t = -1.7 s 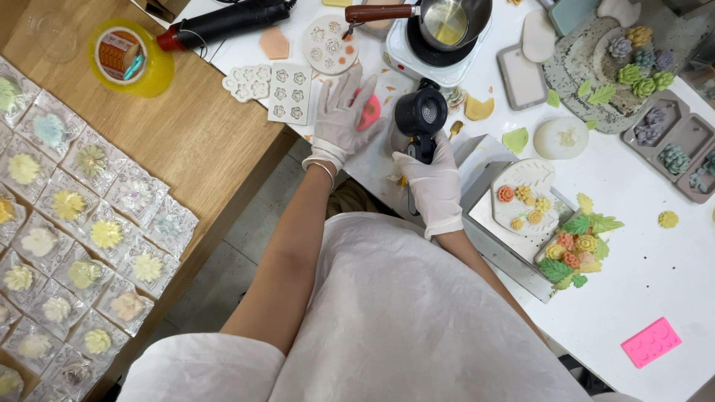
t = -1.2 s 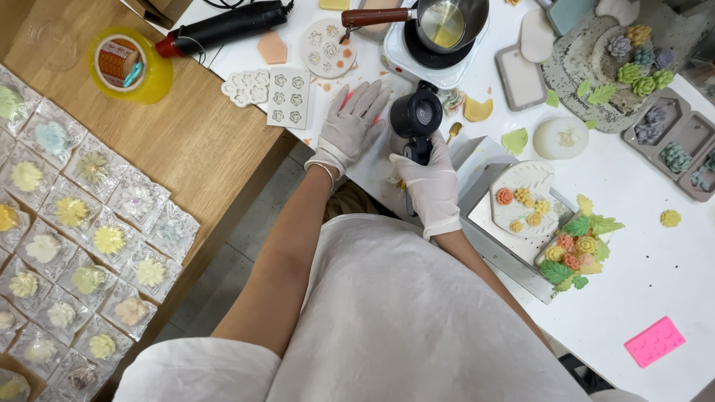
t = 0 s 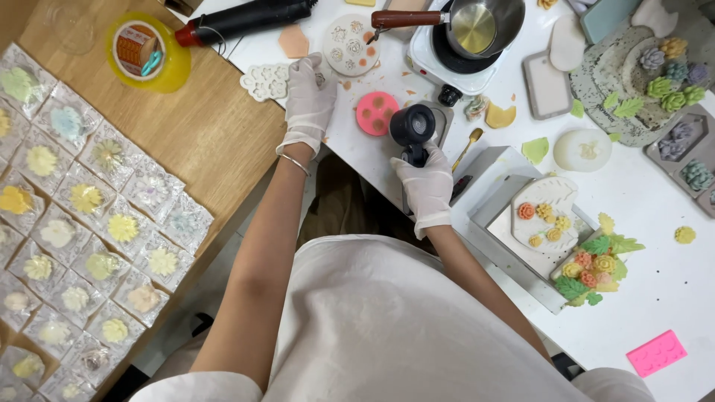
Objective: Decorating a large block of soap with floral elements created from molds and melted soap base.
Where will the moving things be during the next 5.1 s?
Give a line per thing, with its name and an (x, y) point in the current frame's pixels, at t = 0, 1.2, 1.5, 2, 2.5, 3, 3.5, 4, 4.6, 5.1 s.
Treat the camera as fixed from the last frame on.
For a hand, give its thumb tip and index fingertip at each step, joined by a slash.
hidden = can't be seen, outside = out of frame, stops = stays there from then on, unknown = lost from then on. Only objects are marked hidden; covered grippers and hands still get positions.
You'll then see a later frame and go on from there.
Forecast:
black electric melting spoon: (413, 140) (415, 150) (411, 132) (401, 123) (408, 129) (427, 137) (421, 137) (413, 130) (399, 105) (399, 105)
round white silicone flower mold: (351, 45) (347, 62) (338, 61) (319, 81) (323, 95) (327, 104) (330, 111) (333, 116) (325, 115) (318, 96)
large orange soap flower: (368, 37) (359, 55) (354, 50) (336, 72) (338, 83) (343, 93) (341, 99) (344, 102) (349, 98) (342, 87)
medium orange soap flower: (371, 51) (361, 67) (356, 63) (337, 84) (342, 95) (345, 106) (348, 110) (351, 112) (349, 106) (346, 99)
small orange soap flower: (363, 63) (356, 79) (352, 75) (332, 99) (338, 110) (341, 119) (345, 123) (350, 126) hidden hidden
left hand: (334, 79)/(318, 59) (360, 84)/(323, 33) (343, 63)/(325, 39) (326, 83)/(310, 61) (327, 92)/(327, 81) (329, 96)/(329, 87) (330, 94)/(330, 90) (335, 103)/(339, 98) (337, 89)/(346, 92) (325, 108)/(336, 86)
right hand: (394, 159)/(411, 141) (402, 162)/(427, 157) (383, 140)/(392, 134) (368, 111)/(370, 74) (374, 140)/(430, 118) (412, 158)/(446, 136) (407, 161)/(438, 139) (403, 152)/(430, 136) (329, 110)/(348, 67) (328, 114)/(336, 56)

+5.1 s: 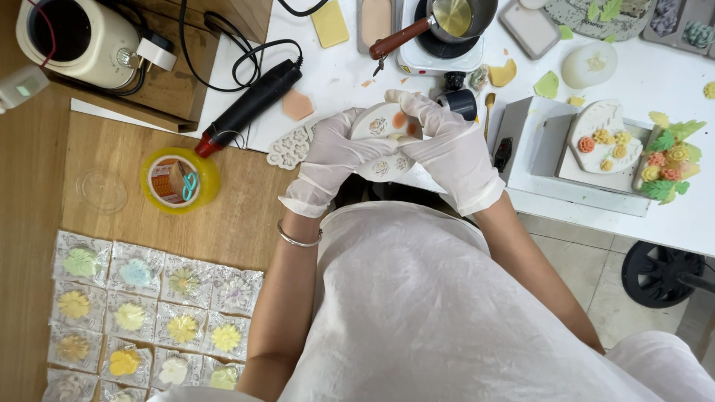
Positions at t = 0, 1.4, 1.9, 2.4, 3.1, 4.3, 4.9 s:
round white silicone flower mold: (384, 138) (410, 142) (414, 141) (417, 151) (430, 165) (423, 164) (441, 171)
large orange soap flower: (399, 119) (427, 126) (428, 127) (422, 125) (437, 137) (438, 147) (474, 159)
medium orange soap flower: (411, 128) hidden hidden hidden hidden hidden (467, 166)
small orange soap flower: hidden hidden hidden hidden hidden (448, 168) (464, 186)
left hand: (392, 144)/(388, 119) (419, 143)/(417, 121) (426, 141)/(422, 120) (415, 114)/(419, 115) (433, 127)/(430, 119) (435, 121)/(424, 133) (451, 128)/(447, 144)
right hand: (401, 149)/(388, 96) (414, 150)/(411, 106) (424, 145)/(430, 103) (419, 142)/(423, 95) (440, 143)/(445, 138) (461, 137)/(449, 141) (520, 149)/(478, 140)

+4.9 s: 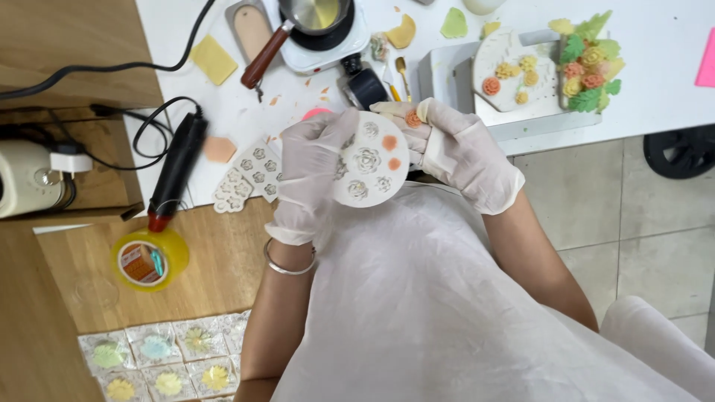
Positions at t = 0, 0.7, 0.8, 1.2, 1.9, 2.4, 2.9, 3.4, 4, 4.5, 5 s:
round white silicone flower mold: (365, 159) (438, 143) (453, 140) (475, 143) (458, 153) (428, 151) (436, 129) (409, 142) (413, 141) (422, 137) (432, 136)
large orange soap flower: (413, 118) (588, 118) (624, 109) (659, 83) (533, 85) (499, 83) stops
medium orange soap flower: (389, 142) (455, 129) (470, 126) (491, 128) (471, 135) (445, 134) (458, 111) (433, 120) (440, 126) (433, 116) (444, 113)
small orange soap flower: (394, 163) (459, 149) (475, 147) (497, 148) (481, 152) (453, 153) (448, 144) (443, 134) (449, 137) (445, 128) (456, 127)
left hand: (352, 113)/(359, 128) (427, 97)/(430, 106) (443, 95)/(444, 104) (464, 100)/(465, 110) (435, 116)/(439, 127) (409, 111)/(413, 120) (421, 100)/(425, 97) (416, 120)/(415, 111) (426, 126)/(421, 110) (421, 104)/(417, 100) (436, 94)/(437, 100)
right hand: (427, 103)/(387, 110) (616, 107)/(598, 115) (655, 99)/(646, 111) (698, 72)/(668, 73) (564, 74)/(549, 80) (564, 71)/(555, 78) (464, 114)/(493, 71) (425, 136)/(446, 85) (427, 146)/(441, 94) (474, 84)/(458, 92) (455, 99)/(445, 113)

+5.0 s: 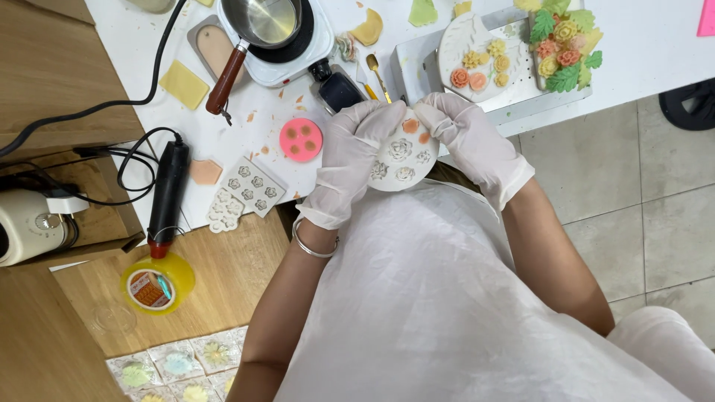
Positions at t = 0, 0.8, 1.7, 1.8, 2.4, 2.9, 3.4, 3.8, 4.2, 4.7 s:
round white silicone flower mold: (400, 150) (389, 146) (393, 134) (392, 135) (392, 137) (393, 136) (397, 128) (400, 125) (418, 137) (452, 150)
medium orange soap flower: (410, 125) (399, 123) (397, 115) (395, 115) (394, 119) (392, 115) (385, 111) (393, 103) (417, 75) (444, 45)
small orange soap flower: (423, 137) (413, 135) (411, 132) (409, 133) hidden hidden (415, 129) (421, 126) (441, 138) (481, 155)
left hand: (396, 109)/(401, 112) (390, 110)/(380, 99) (407, 125)/(391, 103) (405, 123)/(390, 105) (407, 126)/(387, 103) (404, 123)/(387, 105) (396, 118)/(384, 99) (398, 116)/(387, 92) (417, 127)/(422, 105) (439, 33)/(442, 28)
right hand: (419, 110)/(413, 122) (405, 114)/(403, 125) (412, 100)/(407, 120) (412, 101)/(407, 121) (413, 102)/(405, 121) (411, 101)/(403, 122) (419, 95)/(414, 115) (429, 96)/(417, 110) (450, 108)/(438, 120) (495, 127)/(477, 136)

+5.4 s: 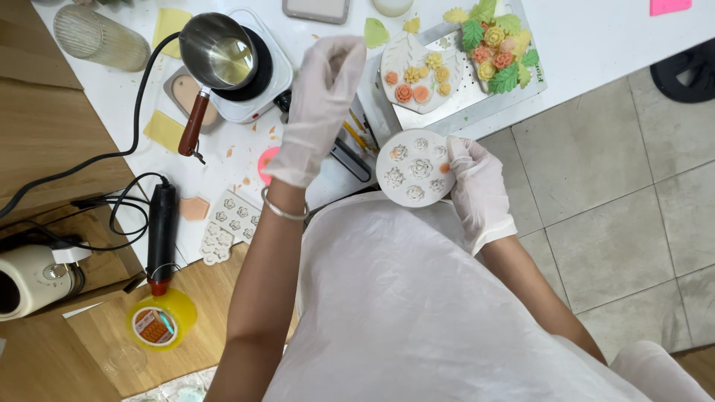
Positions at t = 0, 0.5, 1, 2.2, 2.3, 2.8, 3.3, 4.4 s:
round white silicone flower mold: (416, 168) (344, 146) (284, 143) (358, 146) (356, 148) (352, 150) (356, 136) (364, 136)
small orange soap flower: (445, 168) (369, 129) (300, 111) (366, 119) (365, 120) (364, 124) (368, 110) (371, 110)
left hand: (367, 59)/(360, 48) (349, 134)/(336, 114) (276, 129)/(263, 105) (345, 105)/(342, 95) (344, 104)/(342, 94) (344, 117)/(332, 111) (369, 133)/(356, 105) (384, 125)/(361, 106)
right hand: (451, 139)/(439, 150) (367, 96)/(362, 109) (312, 97)/(304, 111) (380, 96)/(373, 96) (381, 98)/(369, 97) (382, 98)/(372, 108) (400, 91)/(385, 94) (397, 94)/(394, 108)

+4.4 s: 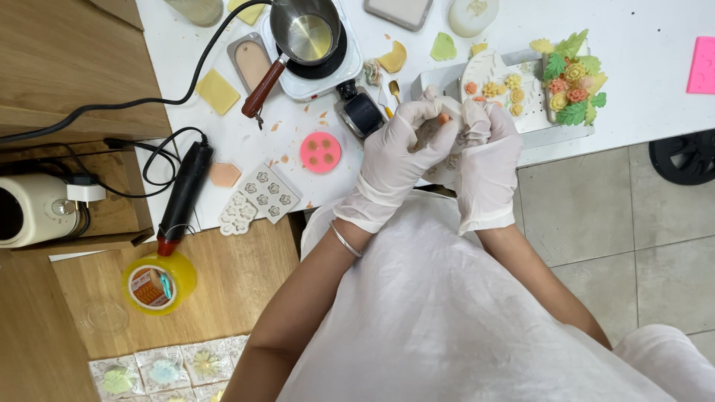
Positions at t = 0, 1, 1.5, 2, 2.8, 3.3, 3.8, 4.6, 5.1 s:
round white silicone flower mold: (438, 140) (368, 139) (281, 123) (261, 141) stops
small orange soap flower: (445, 117) (309, 147) (268, 204) (292, 171) (504, 121) (487, 113) (471, 97) stops
left hand: (454, 134)/(436, 112) (292, 154)/(302, 151) (242, 211)/(250, 210) (265, 171)/(271, 166) (534, 125)/(530, 102) (529, 116)/(528, 87) (497, 106)/(496, 79) outside/(700, 172) (701, 214)/(701, 206)
right hand: (476, 108)/(464, 120) (394, 100)/(392, 115) (302, 112)/(302, 120) (335, 156)/(324, 159) (637, 156)/(614, 154) (692, 134)/(669, 129) (693, 125)/(673, 125) outside (706, 74)/(709, 53)

